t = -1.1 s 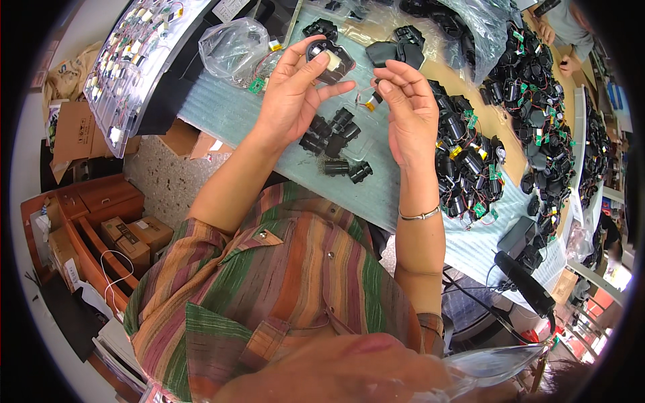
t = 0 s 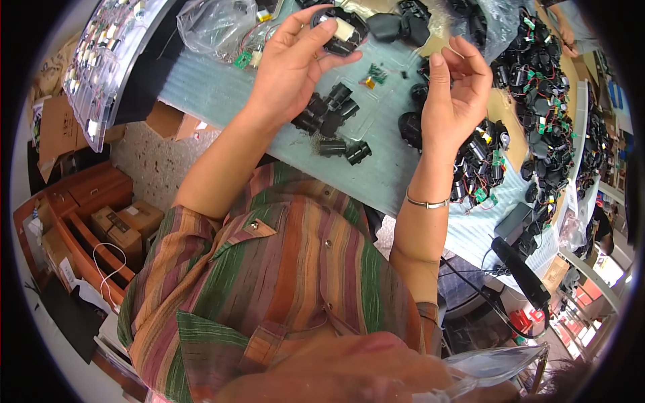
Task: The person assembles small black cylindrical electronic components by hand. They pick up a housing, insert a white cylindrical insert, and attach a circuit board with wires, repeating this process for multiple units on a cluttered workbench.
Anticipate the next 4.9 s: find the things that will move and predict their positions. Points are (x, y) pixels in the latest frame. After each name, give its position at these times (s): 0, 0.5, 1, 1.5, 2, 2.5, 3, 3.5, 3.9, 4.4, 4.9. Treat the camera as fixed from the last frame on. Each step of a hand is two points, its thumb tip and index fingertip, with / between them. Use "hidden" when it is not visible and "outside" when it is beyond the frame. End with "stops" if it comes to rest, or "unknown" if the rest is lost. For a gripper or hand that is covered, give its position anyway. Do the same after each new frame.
black round housing with wired white insert: (339, 30) (312, 15) (348, 43) (362, 48) (374, 51) (367, 60) (449, 66) (494, 134) (500, 162) hidden hidden
small black curved cover: (339, 96) (339, 98) (390, 60) (366, 61) (380, 62) (382, 63) hidden hidden hidden hidden hidden
black round housing: (414, 30) (414, 30) (414, 30) (414, 30) (414, 30) (414, 30) (414, 30) (414, 30) (422, 28) (329, 114) (189, 95)
left hand: (325, 24)/(333, 9) (293, 5)/outside (338, 49)/(340, 15) (342, 53)/(351, 20) (348, 54)/(362, 21) (365, 75)/(367, 35) (381, 67)/outside (313, 39)/(315, 6) (421, 39)/(420, 16) (337, 129)/(361, 101) (186, 92)/(192, 66)
right hand: (431, 56)/(454, 43) (345, 106)/(331, 85) (396, 64)/(406, 46) (366, 77)/(377, 61) (379, 75)/(399, 59) (366, 80)/(393, 40) (439, 84)/(473, 55) (489, 144)/(497, 136) (497, 154)/(511, 147) (367, 122)/(375, 81) (267, 72)/(271, 52)

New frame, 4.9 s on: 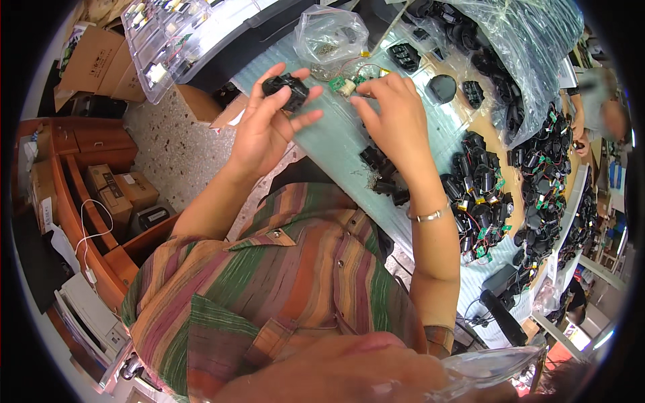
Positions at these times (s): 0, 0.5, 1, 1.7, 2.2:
black round housing: (285, 92) (347, 99) (429, 136) (421, 126) (432, 123)
white cylindrical insert with wired circuit board: (347, 88) (414, 84) (441, 127) (434, 135) (438, 129)
left hand: (282, 88)/(287, 64) (351, 108)/(365, 80) (428, 147)/(438, 124) (415, 122)/(428, 113) (419, 129)/(436, 97)
right hand: (355, 103)/(366, 88) (432, 84)/(415, 82) (450, 130)/(457, 114) (435, 146)/(443, 130) (426, 140)/(444, 130)

